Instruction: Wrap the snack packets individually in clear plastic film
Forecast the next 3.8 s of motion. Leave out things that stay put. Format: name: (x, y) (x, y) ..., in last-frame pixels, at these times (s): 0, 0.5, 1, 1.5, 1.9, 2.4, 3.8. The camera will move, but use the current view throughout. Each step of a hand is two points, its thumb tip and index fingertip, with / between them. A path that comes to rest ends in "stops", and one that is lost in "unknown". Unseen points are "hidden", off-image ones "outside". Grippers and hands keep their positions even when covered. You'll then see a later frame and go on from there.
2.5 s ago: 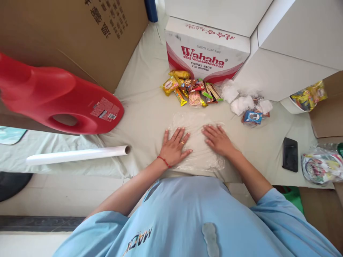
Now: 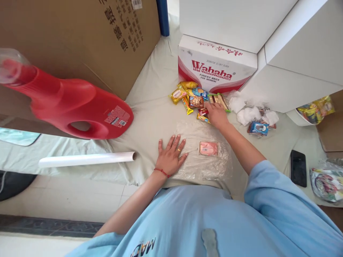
red snack packet: (204, 111) (210, 145) (214, 146) (206, 148) (206, 147) (211, 146) (200, 149)
right hand: (209, 111)/(204, 104) (211, 146)/(209, 139) (211, 150)/(209, 139) (209, 154)/(205, 143) (210, 151)/(206, 141) (212, 150)/(209, 140) (204, 154)/(197, 144)

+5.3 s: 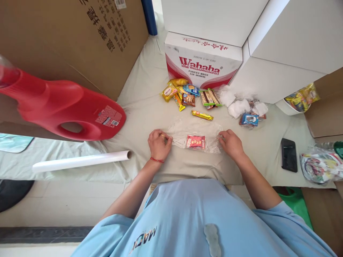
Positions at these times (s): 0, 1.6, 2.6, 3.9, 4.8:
clear plastic film sheet: (195, 137) (195, 136) (192, 142) (202, 145) (190, 145)
left hand: (170, 137)/(169, 140) (191, 147)/(199, 143) (169, 118)/(167, 117) (197, 151)/(199, 142) (189, 170)/(193, 166)
right hand: (219, 138)/(217, 136) (198, 125)/(199, 123) (197, 148)/(189, 147) (214, 143)/(216, 138) (182, 144)/(188, 137)

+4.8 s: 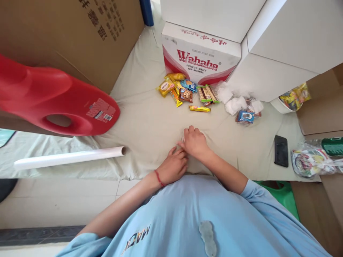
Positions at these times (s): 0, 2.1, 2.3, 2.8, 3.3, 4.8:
clear plastic film sheet: (188, 141) (259, 124) stops
clear plastic film sheet: (256, 106) (267, 107) (230, 129) (202, 144) (200, 147) (193, 136)
left hand: (186, 166)/(190, 162) (168, 157)/(173, 155) (181, 143)/(184, 141) (194, 145)/(192, 147) (198, 148)/(192, 149) (187, 132)/(182, 135)
right hand: (179, 141)/(186, 133) (265, 112)/(263, 111) (230, 132)/(229, 130) (209, 139)/(211, 138) (205, 140)/(206, 137) (207, 145)/(207, 147)

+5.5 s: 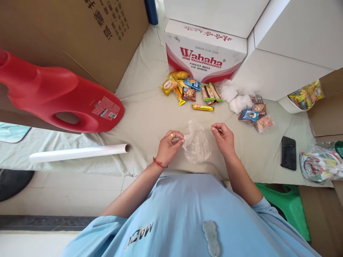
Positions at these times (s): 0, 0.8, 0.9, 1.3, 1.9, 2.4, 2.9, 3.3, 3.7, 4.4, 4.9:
clear plastic film sheet: (196, 142) (191, 137) (190, 138) (197, 143) (194, 140) (195, 140) (195, 138) stops
green-edged wafer packet: (211, 93) (211, 93) (211, 93) (211, 93) (211, 93) (211, 93) (211, 93) (211, 93) (211, 93) (205, 89) (206, 87)
left hand: (186, 141)/(185, 141) (167, 138)/(162, 139) (164, 140)/(160, 140) (188, 144)/(184, 132) (167, 122)/(167, 125) (185, 139)/(184, 129) (187, 142)/(184, 129) (182, 138)/(183, 126) stops
right hand: (211, 128)/(210, 126) (216, 129)/(218, 130) (218, 130)/(220, 130) (213, 131)/(216, 132) (220, 133)/(221, 134) (223, 128)/(218, 135) (226, 112)/(226, 115) (210, 138)/(207, 130) (221, 103)/(221, 100) (202, 91)/(207, 89) (202, 92)/(208, 86)

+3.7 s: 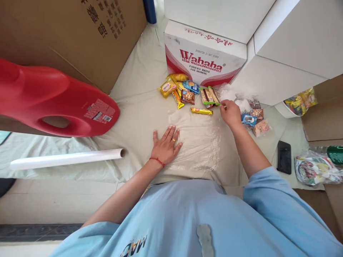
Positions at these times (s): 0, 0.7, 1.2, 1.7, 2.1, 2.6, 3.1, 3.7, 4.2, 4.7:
clear plastic film sheet: (194, 141) (194, 141) (194, 141) (194, 141) (194, 141) (194, 141) (194, 141) (193, 134) stops
green-edged wafer packet: (210, 96) (205, 93) (205, 90) (192, 130) (191, 134) (194, 133) (192, 136) (193, 136) stops
left hand: (181, 142)/(181, 130) (181, 143)/(180, 130) (181, 143)/(180, 130) (181, 143)/(179, 130) (181, 142)/(180, 129) (181, 143)/(180, 130) (172, 142)/(171, 129) (168, 141)/(168, 143) (158, 119)/(158, 114) (190, 136)/(195, 131)
right hand: (220, 107)/(219, 104) (201, 94)/(207, 93) (201, 95)/(207, 89) (198, 135)/(190, 124) (195, 141)/(191, 131) (196, 140)/(193, 129) (199, 149)/(196, 140) (210, 148)/(206, 150) (211, 131)/(209, 131) (211, 129)/(210, 130)

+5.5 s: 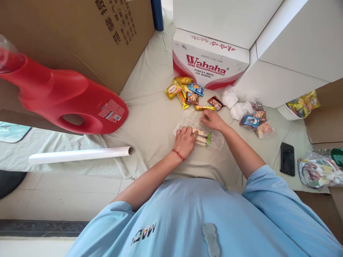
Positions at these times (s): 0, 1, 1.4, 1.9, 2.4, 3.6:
green-edged wafer packet: (200, 138) (193, 135) stops
left hand: (195, 136)/(197, 133) (170, 113)/(173, 117) (189, 132)/(188, 123) (188, 137)/(186, 138) (193, 148)/(196, 137) (176, 151)/(182, 150)
right hand: (200, 119)/(201, 119) (196, 142)/(186, 138) (196, 143)/(186, 140) (196, 148)/(188, 146) (217, 136)/(218, 132) (185, 148)/(188, 138)

